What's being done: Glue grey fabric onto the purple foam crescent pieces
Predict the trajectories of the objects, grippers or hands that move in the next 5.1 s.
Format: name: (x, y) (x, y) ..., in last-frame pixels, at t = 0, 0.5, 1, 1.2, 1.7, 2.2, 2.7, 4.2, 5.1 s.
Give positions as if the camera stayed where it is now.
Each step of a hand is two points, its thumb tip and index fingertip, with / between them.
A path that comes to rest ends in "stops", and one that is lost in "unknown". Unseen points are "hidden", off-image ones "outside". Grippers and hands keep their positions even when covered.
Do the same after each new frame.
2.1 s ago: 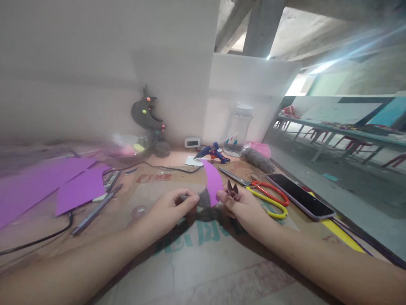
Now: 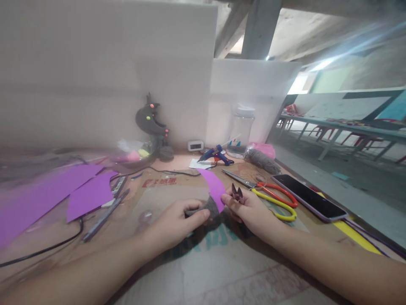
purple foam crescent with grey covering: (216, 191) (216, 191) (216, 189) (216, 189) (207, 196) (203, 195) (201, 197) (201, 195) (201, 193)
small pink thread snips: (237, 195) (240, 194) (237, 208) (236, 214) (236, 213) (232, 212) (232, 213) (229, 220) (230, 213)
left hand: (210, 212)/(207, 226) (211, 218)/(210, 230) (210, 212)/(207, 228) (209, 209)/(206, 228) (217, 218)/(212, 229) (214, 219)/(211, 228) (214, 219)/(210, 227) (213, 214)/(211, 228) (216, 222)/(213, 223)

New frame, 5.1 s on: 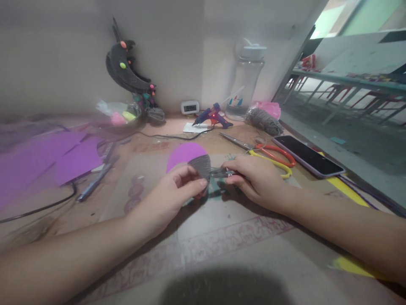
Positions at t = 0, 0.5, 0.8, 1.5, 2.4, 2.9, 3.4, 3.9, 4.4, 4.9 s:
purple foam crescent with grey covering: (193, 153) (195, 151) (194, 151) (196, 151) (197, 156) (200, 153) (203, 154) (219, 164) stops
small pink thread snips: (225, 173) (223, 173) (223, 172) (225, 175) (222, 177) (225, 175) (232, 166) (242, 163) (243, 160) (239, 159)
left hand: (209, 181)/(206, 182) (208, 181)/(201, 186) (208, 180)/(202, 184) (207, 181)/(202, 185) (209, 185)/(206, 191) (208, 182)/(208, 189) (210, 183)/(205, 187) (213, 188)/(212, 197) (214, 186)/(209, 203) (212, 194)/(213, 203)
right hand: (226, 179)/(221, 171) (225, 180)/(221, 170) (224, 179)/(221, 170) (225, 181)/(221, 171) (223, 182)/(221, 173) (226, 180)/(221, 172) (231, 170)/(227, 163) (226, 167)/(237, 181) (228, 165)/(237, 180) (226, 164)/(235, 177)

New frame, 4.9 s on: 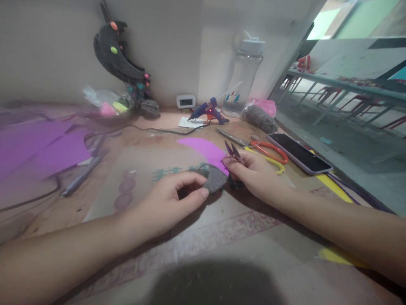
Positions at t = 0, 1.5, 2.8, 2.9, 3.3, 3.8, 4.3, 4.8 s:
purple foam crescent with grey covering: (214, 158) (192, 146) (187, 145) (186, 145) (186, 147) (186, 146) (186, 146) (185, 149)
small pink thread snips: (235, 154) (222, 169) (221, 168) (221, 169) stops
left hand: (207, 189)/(208, 198) (207, 176)/(201, 188) (204, 174)/(201, 187) (205, 175)/(202, 187) (204, 175)/(201, 186) (204, 173)/(201, 184) (203, 174)/(201, 185) (204, 176)/(201, 187)
right hand: (222, 159)/(230, 172) (223, 176)/(218, 166) (224, 172)/(217, 164) (223, 173)/(217, 165) (221, 173)/(216, 166) stops

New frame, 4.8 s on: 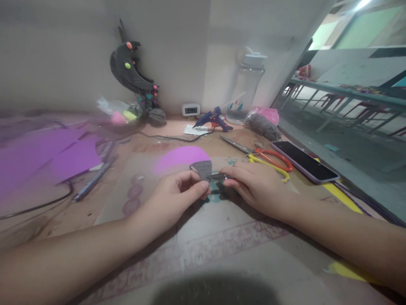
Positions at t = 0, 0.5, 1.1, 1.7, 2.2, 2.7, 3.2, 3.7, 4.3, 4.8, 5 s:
purple foam crescent with grey covering: (192, 157) (194, 152) (194, 154) (193, 155) (194, 155) (196, 153) (194, 154) (193, 153) (194, 155) (198, 152) (198, 151)
left hand: (210, 183)/(207, 194) (209, 179)/(205, 190) (209, 181)/(207, 191) (211, 182)/(209, 192) (211, 181)/(209, 191) (210, 182)/(208, 190) (209, 182)/(208, 191) (209, 182)/(209, 189) (209, 181)/(209, 189) (212, 180)/(211, 188) (211, 180)/(213, 186)

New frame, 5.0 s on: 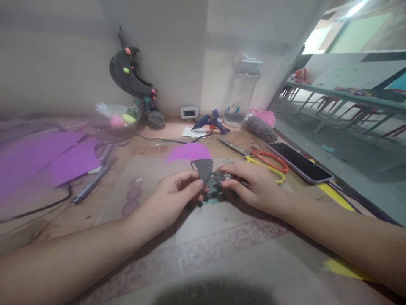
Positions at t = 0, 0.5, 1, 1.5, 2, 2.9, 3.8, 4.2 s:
purple foam crescent with grey covering: (196, 153) (205, 155) (228, 157) (227, 158) (226, 161) (208, 194) (212, 207) (211, 211)
small pink thread snips: (225, 177) (234, 172) (246, 164) (245, 167) (240, 173) (234, 218) (216, 169) (213, 169)
left hand: (208, 182)/(211, 187) (213, 187)/(214, 185) (208, 184)/(209, 175) (209, 186)/(208, 179) (208, 181)/(206, 179) (197, 169)/(197, 167) (204, 176)/(202, 174) (207, 180)/(206, 177)
right hand: (223, 183)/(218, 176) (224, 181)/(224, 170) (230, 166)/(237, 176) (229, 169)/(243, 180) (225, 176)/(230, 184) (227, 199)/(221, 191) (222, 177)/(215, 168) (221, 174)/(215, 172)

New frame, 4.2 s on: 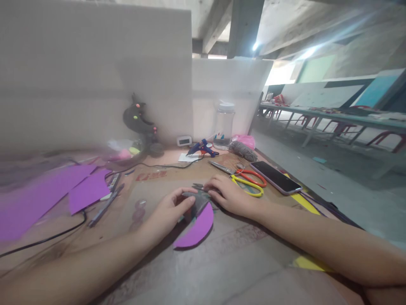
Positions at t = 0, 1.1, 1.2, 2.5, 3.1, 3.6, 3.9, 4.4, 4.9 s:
purple foam crescent with grey covering: (202, 223) (202, 228) (202, 230) stops
smartphone in lilac case: (276, 176) (265, 169) (269, 164) (261, 189) (254, 187) (249, 179) (250, 173) (259, 166) (271, 172)
left hand: (197, 196)/(197, 194) (199, 202)/(199, 199) (200, 201)/(200, 199) (201, 203)/(197, 201) (203, 203)/(198, 201) (201, 204)/(199, 203) (204, 203)/(200, 204) (204, 205)/(200, 204) (202, 202)/(198, 198)
right hand: (209, 191)/(205, 190) (266, 179)/(267, 164) (267, 176)/(269, 159) (263, 180)/(261, 162) (258, 205)/(253, 171) (257, 198)/(253, 162) (255, 195)/(256, 158) (266, 182)/(266, 155) (274, 183)/(273, 162)

